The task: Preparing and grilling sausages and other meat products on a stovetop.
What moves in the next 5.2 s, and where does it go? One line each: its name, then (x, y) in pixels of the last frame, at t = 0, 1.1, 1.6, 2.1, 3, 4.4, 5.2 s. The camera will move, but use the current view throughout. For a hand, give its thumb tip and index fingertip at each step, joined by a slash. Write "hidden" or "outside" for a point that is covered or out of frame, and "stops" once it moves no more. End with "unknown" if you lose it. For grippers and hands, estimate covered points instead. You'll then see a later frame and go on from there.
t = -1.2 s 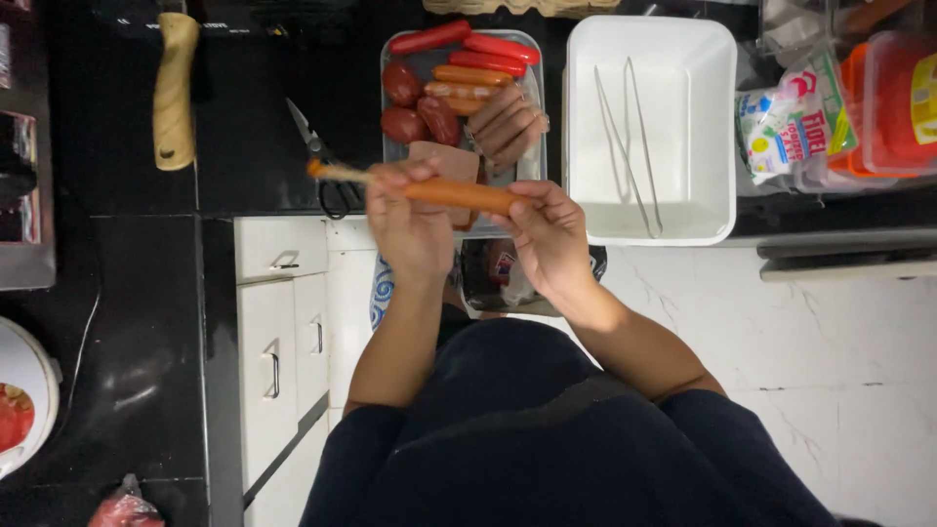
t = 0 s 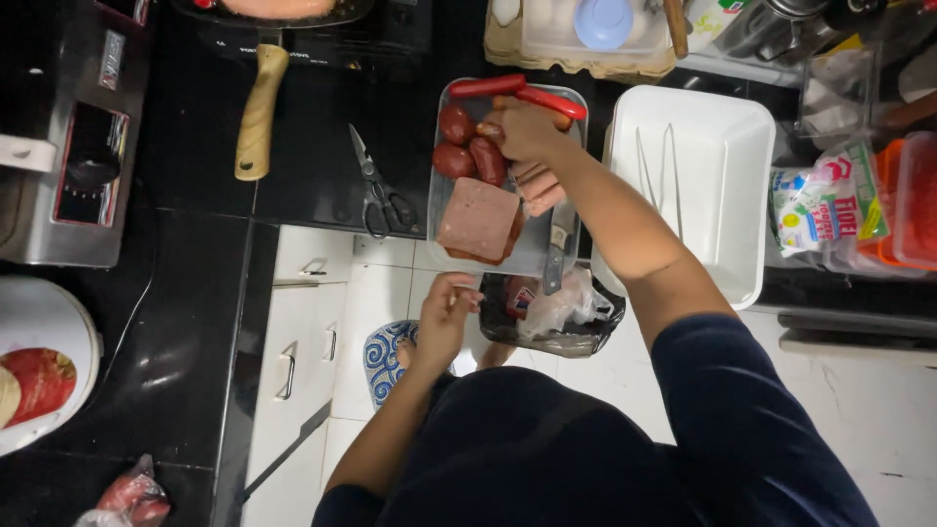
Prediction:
orange sausage: hidden (490, 172) (510, 208) (510, 226) (561, 245) (719, 386) (491, 132)
printed plastic sausage wrapper: hidden (491, 171) (511, 206) (509, 220) (555, 235) hidden hidden
left hand: (467, 290)/(473, 284) (436, 151)/(470, 127) (451, 160)/(486, 144) (470, 185)/(503, 185) (523, 190)/(536, 211) (582, 333)/(603, 302) (436, 334)/(444, 317)
right hand: (492, 135)/(485, 132) (544, 225)/(551, 194) (545, 246)/(552, 223) (536, 264)/(537, 246) (580, 280)/(586, 256) (736, 418)/(749, 401) (487, 125)/(487, 108)

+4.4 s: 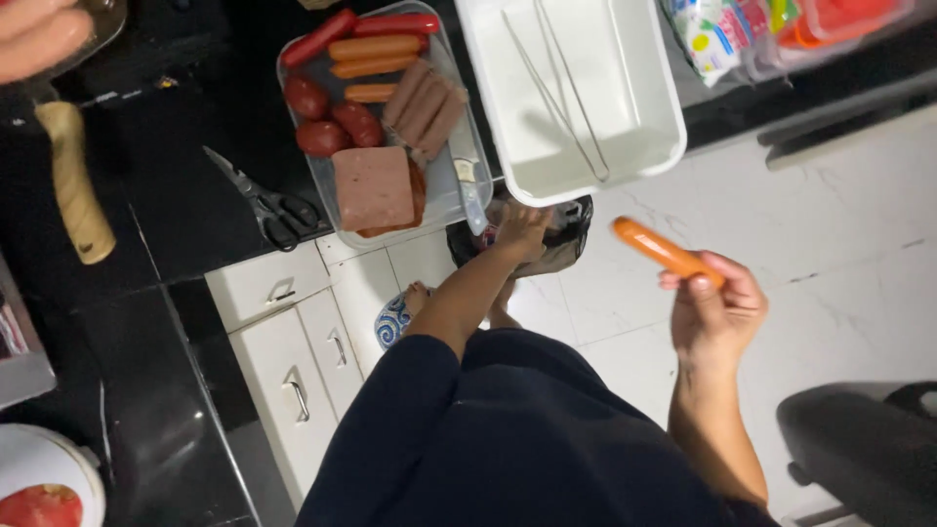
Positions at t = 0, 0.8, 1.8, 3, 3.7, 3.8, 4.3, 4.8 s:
orange sausage: (668, 252) (349, 79) (358, 69) stops
orange sausage: (373, 66) hidden hidden (367, 103) (422, 135) (426, 138) (439, 139) (437, 140)
left hand: (545, 244)/(555, 205) (386, 314)/(389, 293) (397, 283)/(406, 254) (273, 108)/(285, 73) (391, 137)/(379, 133) (416, 137)/(405, 132) (424, 148)/(428, 140) (420, 152)/(413, 160)
right hand: (695, 277)/(705, 254) (343, 73)/(334, 54) (335, 67)/(322, 51) (415, 137)/(413, 114) (447, 146)/(439, 123) (434, 149)/(428, 126) (433, 153)/(434, 150) (443, 151)/(444, 166)

